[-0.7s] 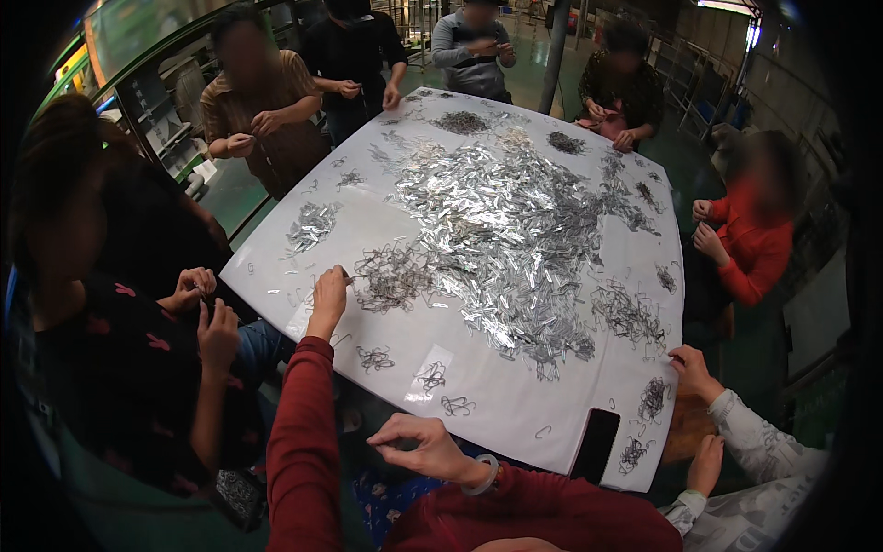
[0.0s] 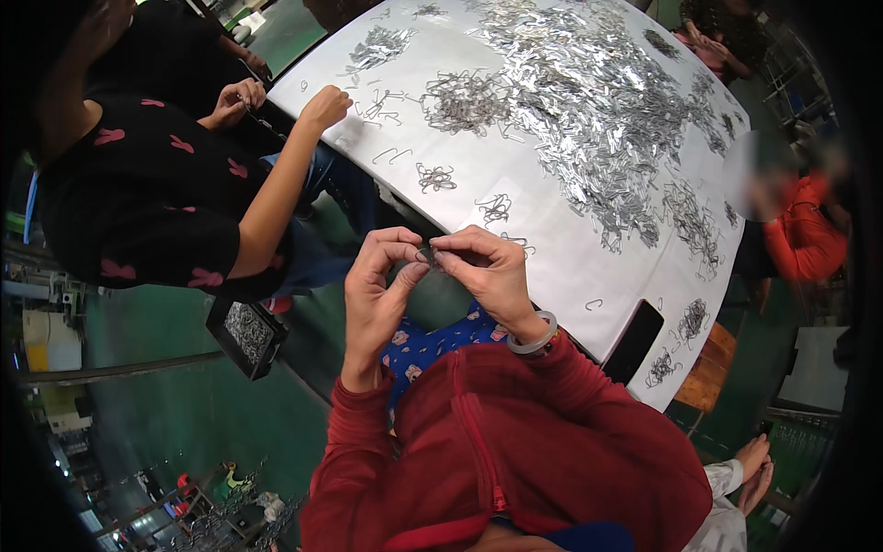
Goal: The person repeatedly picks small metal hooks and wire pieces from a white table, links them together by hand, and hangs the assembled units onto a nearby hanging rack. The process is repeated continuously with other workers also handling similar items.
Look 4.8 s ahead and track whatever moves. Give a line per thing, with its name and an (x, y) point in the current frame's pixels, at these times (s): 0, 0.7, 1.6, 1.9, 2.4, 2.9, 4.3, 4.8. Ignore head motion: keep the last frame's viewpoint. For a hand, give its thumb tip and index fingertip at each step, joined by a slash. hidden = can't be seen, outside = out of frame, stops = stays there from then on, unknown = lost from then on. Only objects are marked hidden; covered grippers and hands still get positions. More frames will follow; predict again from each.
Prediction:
chain of linked metal hooks and pieces: (432, 270) (435, 309) (389, 305) (387, 297) (387, 250) hidden hidden outside
left hand: (424, 260)/(419, 254) (401, 276)/(398, 270) (387, 253)/(388, 247) (380, 248)/(380, 244) (377, 237)/(362, 214) (440, 138)/(437, 139) (173, 305)/(168, 310) unknown
right hand: (441, 257)/(433, 244) (576, 205)/(572, 200) (393, 245)/(376, 208) (388, 229)/(377, 201) (409, 255)/(401, 241) (400, 244)/(385, 229) (199, 277)/(177, 282) (101, 357)/(83, 353)

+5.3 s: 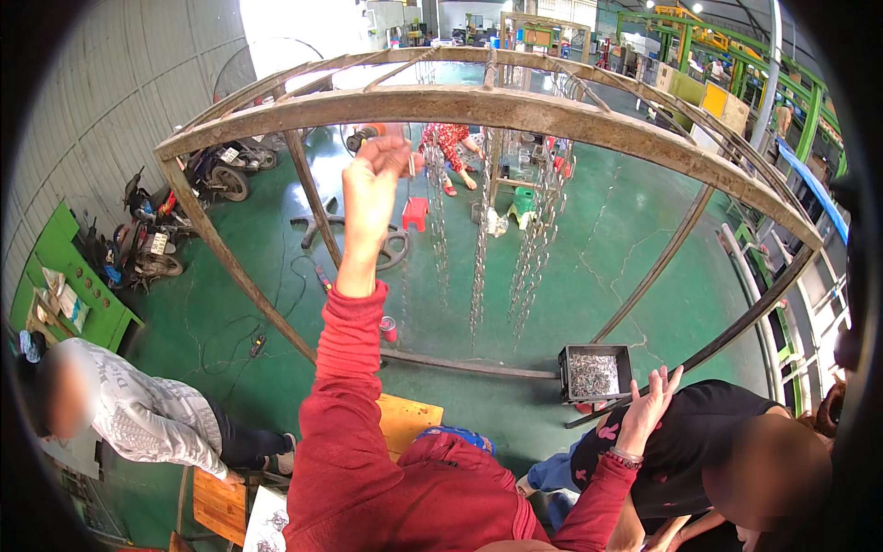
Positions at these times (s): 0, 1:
left hand: (407, 148)/(407, 144) (376, 81)/(373, 74)
right hand: (659, 374)/(682, 367) (690, 424)/(712, 417)

